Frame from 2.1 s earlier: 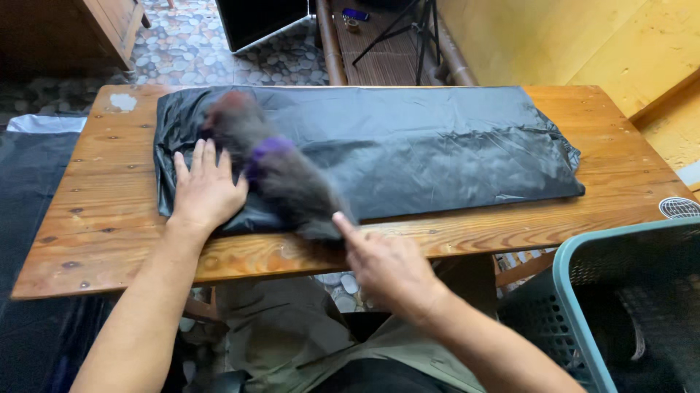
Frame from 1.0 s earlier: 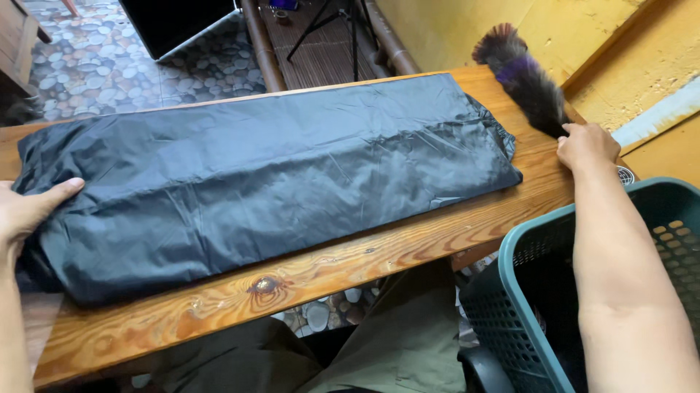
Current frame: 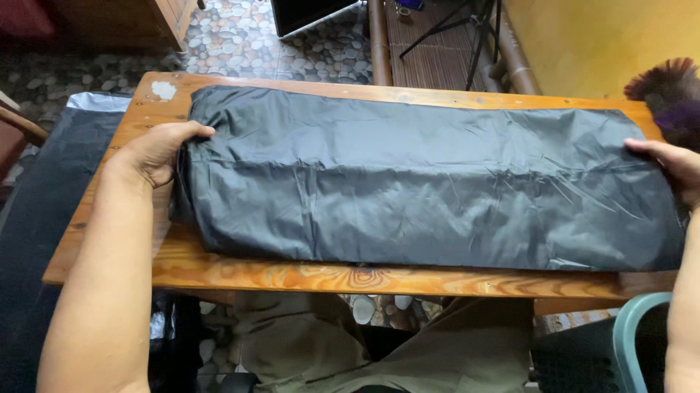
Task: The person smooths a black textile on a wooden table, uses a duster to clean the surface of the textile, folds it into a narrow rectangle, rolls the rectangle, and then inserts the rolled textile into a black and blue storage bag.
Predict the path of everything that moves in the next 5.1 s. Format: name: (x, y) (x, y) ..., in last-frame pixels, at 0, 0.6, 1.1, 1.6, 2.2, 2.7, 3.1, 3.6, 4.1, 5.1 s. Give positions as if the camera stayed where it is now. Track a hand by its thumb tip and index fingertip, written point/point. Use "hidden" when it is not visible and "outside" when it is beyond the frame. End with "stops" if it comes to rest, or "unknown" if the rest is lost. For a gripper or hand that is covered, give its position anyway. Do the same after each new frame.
black textile cover: (421, 178) (422, 89) (418, 175) (409, 179) (400, 166) (386, 175) (397, 150) (409, 160) (397, 157) (393, 163)
left hand: (216, 139)/(219, 140) (189, 62)/(173, 27) (194, 173)/(202, 175) (190, 206)/(208, 174) (192, 202)/(207, 177) (186, 218)/(193, 170) (210, 132)/(199, 127) (253, 124)/(218, 77) (352, 157)/(347, 133) (262, 147)/(244, 124)
right hand: (622, 148)/(613, 151) (663, 109)/(695, 144) (645, 191)/(619, 166) (552, 252)/(539, 187) (512, 240)/(487, 209) (548, 193)/(529, 184) (528, 139)/(556, 143) (491, 147)/(501, 111) (373, 170)/(378, 143) (551, 166)/(560, 148)

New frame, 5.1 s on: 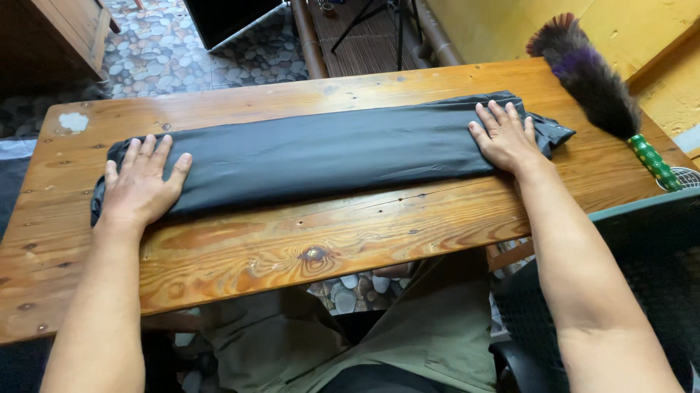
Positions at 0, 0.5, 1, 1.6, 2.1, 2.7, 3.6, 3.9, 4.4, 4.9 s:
black textile cover: (328, 155) (329, 155) (329, 156) (347, 151) (345, 151) (344, 151) (338, 149) (338, 153) stops
left hand: (190, 164)/(169, 145) (189, 166)/(167, 146) (190, 165)/(168, 145) (192, 163)/(170, 147) (200, 162)/(179, 138) (198, 162)/(174, 141) (191, 162)/(169, 140) (177, 164)/(157, 144) (181, 165)/(163, 145) (172, 162)/(170, 142)
right hand: (472, 131)/(479, 114) (483, 131)/(489, 113) (494, 123)/(512, 111) (284, 148)/(294, 120) (235, 174)/(244, 146) (237, 171)/(245, 144) (462, 117)/(477, 102) (465, 116)/(479, 102) (358, 113)/(368, 88) (183, 178)/(191, 149)

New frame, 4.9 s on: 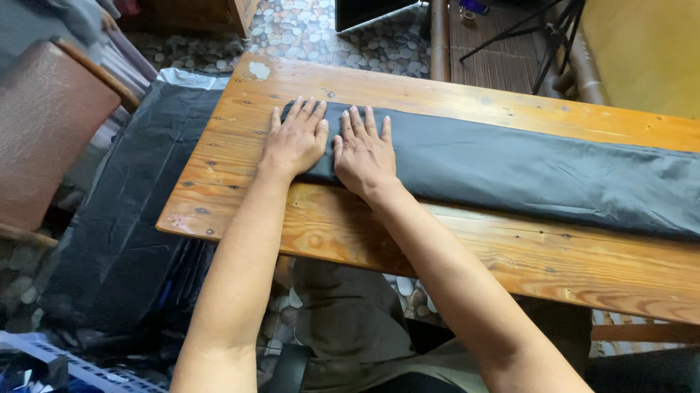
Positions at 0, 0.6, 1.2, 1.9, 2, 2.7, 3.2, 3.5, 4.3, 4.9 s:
black textile cover: (487, 167) (474, 166) (485, 166) (500, 168) (503, 170) (528, 173) (534, 173) stops
left hand: (329, 127)/(328, 109) (317, 118)/(309, 98) (304, 147)/(283, 155) (336, 152)/(302, 126) (339, 151)/(307, 127) (351, 167)/(346, 118) (350, 181)/(375, 136) (375, 178)/(372, 143) (395, 171)/(396, 135) (387, 160)/(379, 110)
right hand: (336, 144)/(347, 120) (333, 143)/(340, 121) (333, 143)/(340, 121) (336, 143)/(343, 120) (337, 145)/(342, 121) (364, 111)/(355, 102) (385, 114)/(392, 94) (389, 123)/(396, 102) (379, 104)/(388, 94) (390, 144)/(391, 114)

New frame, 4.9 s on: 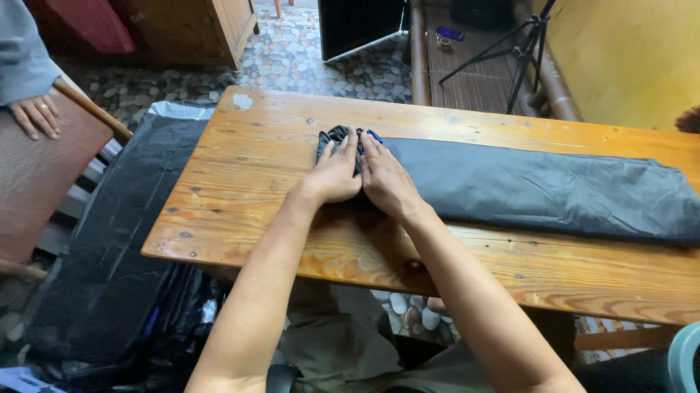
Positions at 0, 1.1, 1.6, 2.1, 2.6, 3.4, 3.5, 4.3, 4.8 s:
black textile cover: (503, 186) (511, 189) (516, 190) (516, 190) (517, 190) (530, 190) (531, 190) (534, 191) (539, 190)
left hand: (364, 180)/(354, 134) (349, 141)/(337, 117) (350, 176)/(322, 171) (376, 172)/(349, 161) (362, 178)/(342, 169) (384, 194)/(370, 150) (388, 199)/(378, 152) (390, 217)/(385, 167) (387, 215)/(395, 170)
right hand: (364, 165)/(365, 138) (363, 176)/(365, 151) (365, 173)/(367, 149) (368, 173)/(374, 140) (377, 178)/(375, 149) (394, 175)/(391, 157) (408, 159)/(402, 144) (423, 153)/(418, 141) (433, 167)/(435, 140)

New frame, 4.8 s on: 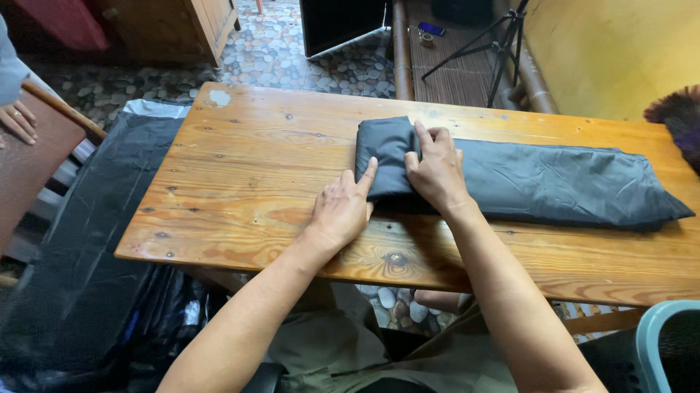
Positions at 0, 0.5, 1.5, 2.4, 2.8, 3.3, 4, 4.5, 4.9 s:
left hand: (368, 210)/(375, 164) (394, 161)/(392, 134) (397, 168)/(397, 145) (397, 160)/(392, 139) (396, 159)/(392, 138) (398, 164)/(398, 145) (378, 147)/(360, 136) (381, 159)/(352, 151) (374, 166)/(345, 152)
right hand: (412, 161)/(414, 134) (409, 167)/(401, 142) (392, 156)/(399, 140) (404, 213)/(419, 165) (411, 212)/(413, 170) (411, 201)/(404, 160) (393, 171)/(401, 152) (391, 170)/(401, 152) (397, 179)/(402, 156)

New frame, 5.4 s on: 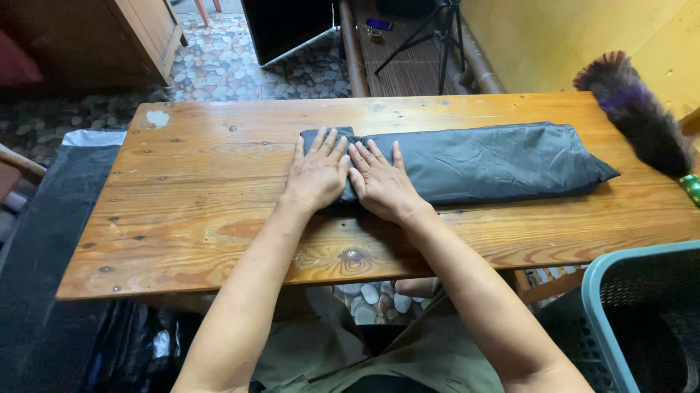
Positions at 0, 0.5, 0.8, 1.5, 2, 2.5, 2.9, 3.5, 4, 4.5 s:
black textile cover: (448, 166) (448, 165) (445, 166) (444, 168) (445, 165) (449, 166) (447, 167) (442, 168) (435, 164) (436, 158)
left hand: (348, 163)/(347, 147) (353, 168)/(357, 148) (352, 169)/(357, 151) (363, 174)/(358, 153) (351, 159)/(352, 137) (327, 157)/(302, 160) (349, 169)/(346, 154) (349, 172)/(354, 158) (361, 168)/(349, 169) (375, 212)/(354, 171)
right hand: (353, 175)/(353, 154) (363, 171)/(360, 151) (413, 162)/(421, 143) (406, 175)/(409, 150) (360, 202)/(357, 182) (361, 200)/(357, 185) (375, 193)/(361, 180) (552, 187)/(596, 188) (564, 176)/(556, 189) (555, 162)/(553, 168)

